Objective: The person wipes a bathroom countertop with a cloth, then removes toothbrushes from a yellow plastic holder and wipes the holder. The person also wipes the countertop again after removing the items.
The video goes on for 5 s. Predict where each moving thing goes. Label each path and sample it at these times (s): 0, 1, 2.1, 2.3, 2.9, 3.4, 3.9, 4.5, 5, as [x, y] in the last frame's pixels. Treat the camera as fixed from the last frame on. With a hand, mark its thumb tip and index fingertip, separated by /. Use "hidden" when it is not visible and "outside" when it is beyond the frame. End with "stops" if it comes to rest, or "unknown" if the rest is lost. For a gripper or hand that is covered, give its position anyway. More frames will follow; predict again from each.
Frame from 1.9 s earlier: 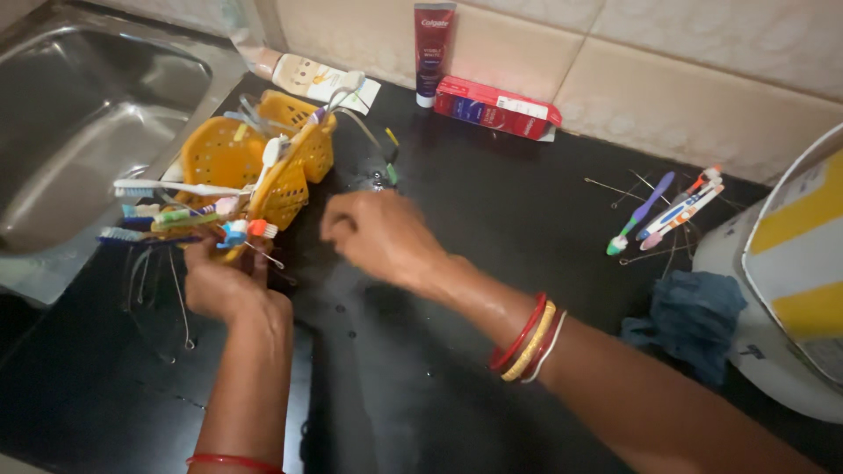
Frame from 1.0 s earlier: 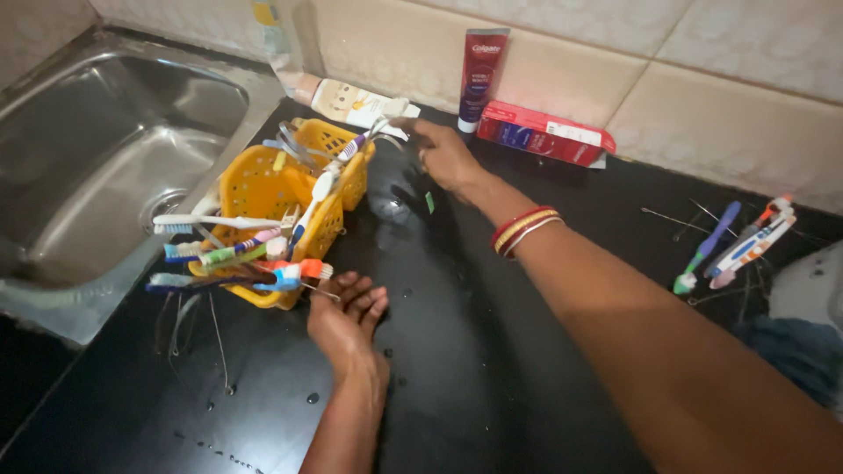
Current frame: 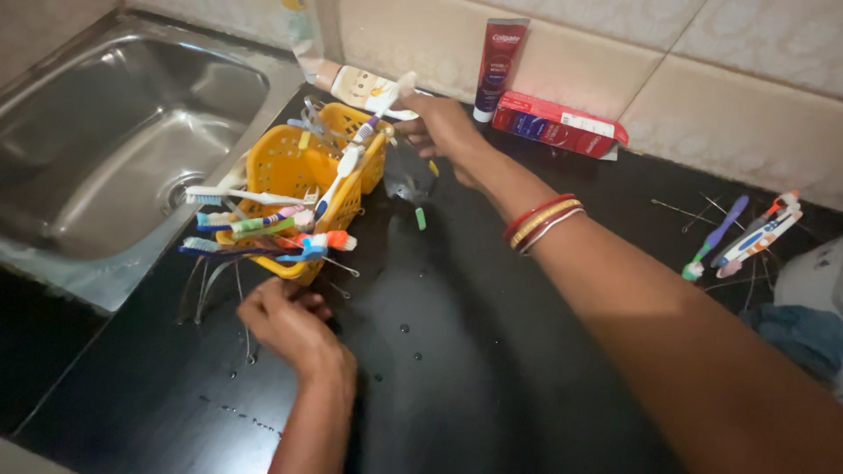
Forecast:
yellow plastic toothbrush holder: [306, 184] [469, 181] [522, 213] stops
white cloth with pink and green print: hidden [279, 156] [279, 156] [267, 165] [280, 167] [311, 153] [301, 118] [296, 225] [304, 203]
bunch of purple toothbrush and tongue cleaners: [366, 129] [462, 130] [469, 147] stops
left hand: [271, 280]/[277, 281] [461, 281]/[452, 265] [326, 150]/[343, 160] [329, 158]/[327, 146] [337, 184]/[325, 165] [308, 116]/[294, 108] [250, 96]/[258, 103] [260, 173]/[280, 177] [306, 203]/[311, 173]
right hand: [407, 101]/[395, 113] [486, 118]/[505, 113] [364, 129]/[359, 108] [365, 175]/[349, 153] [347, 177]/[342, 154] [343, 106]/[358, 116] [340, 86]/[337, 76] [287, 211]/[295, 182] [307, 206]/[323, 169]

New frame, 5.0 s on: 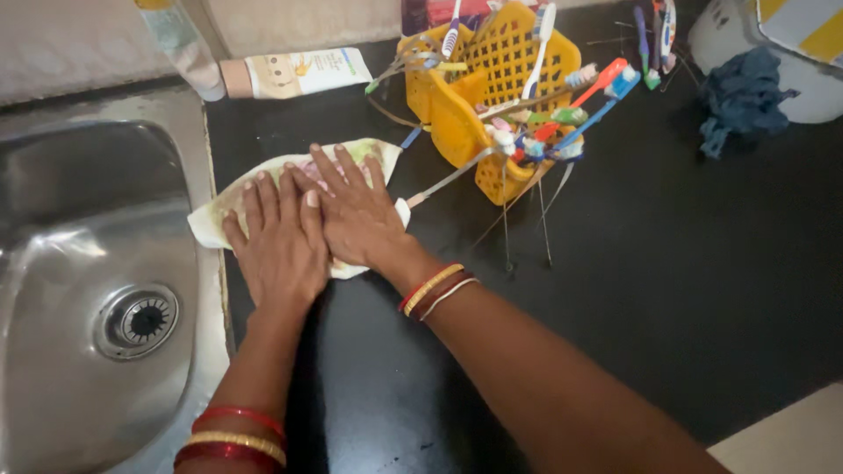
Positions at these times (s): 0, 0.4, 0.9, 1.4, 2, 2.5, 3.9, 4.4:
white cloth with pink and green print: [303, 204] [313, 208] [347, 251] [388, 281] [413, 318] [420, 389] [425, 306] [357, 259]
left hand: [311, 201]/[282, 173] [323, 206]/[290, 179] [355, 250]/[317, 220] [405, 283]/[353, 251] [432, 324]/[379, 290] [440, 396]/[380, 356] [448, 300]/[387, 268] [381, 252]/[322, 223]
right hand: [305, 207]/[291, 160] [316, 210]/[306, 166] [346, 255]/[336, 206] [390, 292]/[385, 238] [418, 326]/[406, 270] [432, 410]/[412, 345] [434, 314]/[419, 255] [364, 266]/[351, 212]

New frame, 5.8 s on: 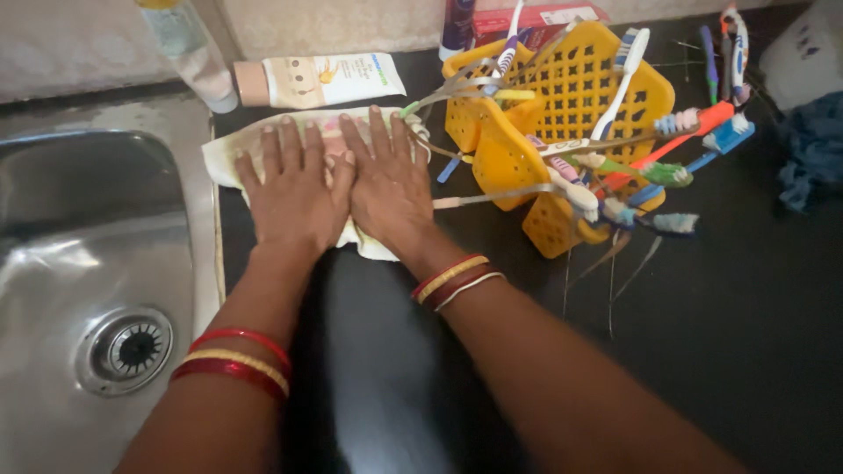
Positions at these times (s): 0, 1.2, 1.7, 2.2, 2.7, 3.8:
yellow plastic toothbrush holder: [553, 132] [553, 132] [553, 132] [553, 132] [593, 132] [408, 148]
white cloth with pink and green print: [323, 174] [394, 293] [434, 363] [464, 376] [455, 381] [450, 408]
left hand: [348, 161]/[308, 124] [408, 294]/[366, 249] [458, 357]/[397, 315] [485, 355]/[441, 339] [583, 115]/[511, 127] [330, 157]/[276, 120]
right hand: [335, 164]/[346, 117] [402, 296]/[381, 240] [448, 370]/[417, 311] [478, 378]/[453, 323] [480, 378]/[468, 341] [449, 377]/[446, 351]

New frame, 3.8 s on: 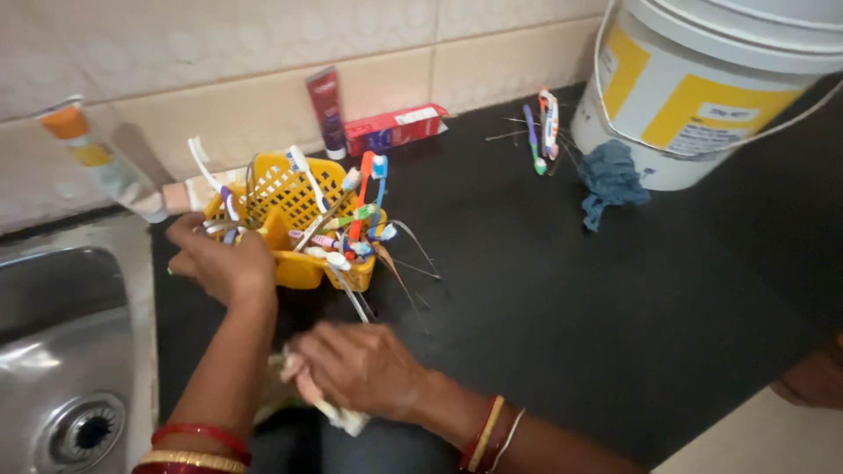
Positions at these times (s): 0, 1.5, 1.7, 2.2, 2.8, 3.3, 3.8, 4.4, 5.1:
yellow plastic toothbrush holder: [292, 221] [229, 227] [229, 227] [241, 226] [250, 226] [261, 224] [255, 221] [275, 219] [292, 222]
white cloth with pink and green print: [310, 388] [283, 183] [273, 224] [299, 280] [315, 275] [292, 272] [295, 265] [317, 260] [319, 264]
bunch of purple toothbrush and tongue cleaners: [227, 208] [227, 208] [227, 208] [168, 232] [178, 231] [192, 217] [186, 229] [209, 240] [224, 236]
left hand: [240, 236]/[194, 218] [202, 267]/[197, 308] [165, 228]/[64, 245] [227, 215]/[199, 212] [208, 208]/[160, 205] [212, 205]/[189, 199] [190, 216]/[188, 212] [266, 276]/[202, 215] [262, 253]/[230, 228]
right hand: [310, 368]/[303, 350] [308, 123]/[335, 139] [259, 170]/[266, 134] [240, 244]/[224, 216] [253, 246]/[260, 231] [228, 253]/[226, 218] [219, 280]/[217, 194] [227, 264]/[214, 184] [253, 243]/[251, 230]

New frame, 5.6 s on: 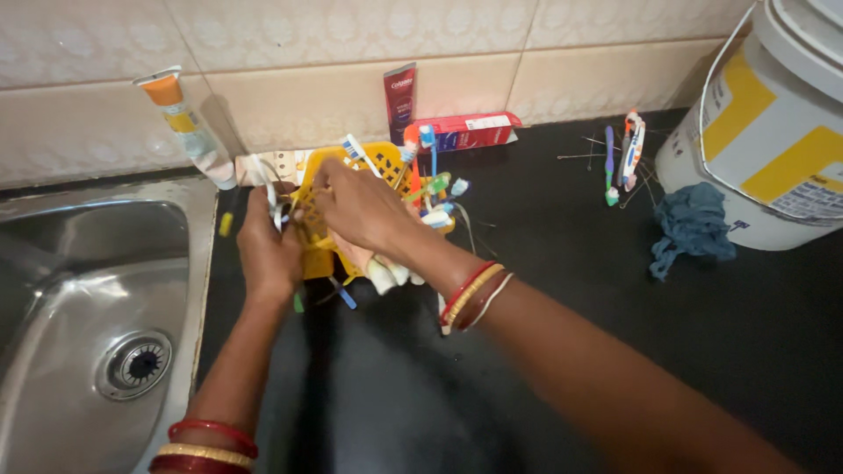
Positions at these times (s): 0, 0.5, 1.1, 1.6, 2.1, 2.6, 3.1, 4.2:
yellow plastic toothbrush holder: [349, 213] [358, 207] [372, 212] [411, 208] [422, 190] [435, 198] [435, 198] [453, 202]
white cloth with pink and green print: [379, 263] [431, 220] [442, 216] [472, 218] [477, 229] [413, 263] [414, 293] [432, 263]
bunch of purple toothbrush and tongue cleaners: [274, 211] [273, 189] [263, 169] [200, 221] [218, 288] [279, 313] [290, 311] [316, 346]
yellow-handled tongue cleaner: hidden hidden hidden [349, 253] [334, 271] [319, 290] [346, 326] [354, 347]
blue-handled tongue cleaner: [344, 294] [344, 294] [344, 294] [344, 294] [344, 294] [344, 294] [344, 294] [398, 214]
left hand: [300, 209]/[287, 187] [292, 181]/[283, 167] [280, 160]/[264, 146] [175, 190]/[169, 188] [206, 254]/[214, 250] [288, 283]/[277, 285] [307, 270]/[277, 275] [390, 211]/[387, 202]
right hand: [320, 204]/[327, 195] [347, 243]/[352, 245] [357, 244]/[362, 246] [387, 222]/[386, 224] [418, 222]/[411, 220] [325, 261]/[324, 254] [352, 261]/[350, 251] [403, 201]/[401, 198]

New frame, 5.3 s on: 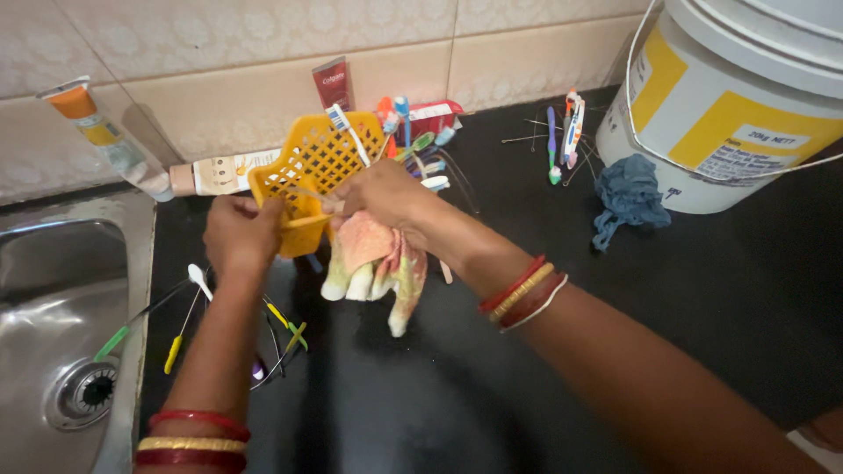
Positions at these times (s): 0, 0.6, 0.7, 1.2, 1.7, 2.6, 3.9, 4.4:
yellow plastic toothbrush holder: [323, 178] [315, 183] [316, 181] [317, 183] [313, 181] [289, 190] [300, 193] [300, 193]
white cloth with pink and green print: [375, 263] [393, 262] [392, 265] [369, 234] [358, 364] [377, 288] [439, 251] [426, 245]
blue-handled tongue cleaner: [310, 198] [294, 200] [297, 197] [277, 144] [234, 250] [337, 351] stops
left hand: [276, 204]/[254, 217] [265, 186]/[281, 194] [265, 182]/[288, 186] [259, 188]/[278, 200] [241, 187]/[256, 194] [223, 193]/[239, 194] [345, 158]/[333, 172] [352, 173]/[327, 160]
right hand: [341, 210]/[331, 206] [321, 209]/[339, 212] [312, 215]/[327, 211] [313, 151]/[319, 151] [279, 342]/[277, 336] [367, 202]/[378, 206] [414, 149]/[427, 187] [385, 154]/[407, 129]

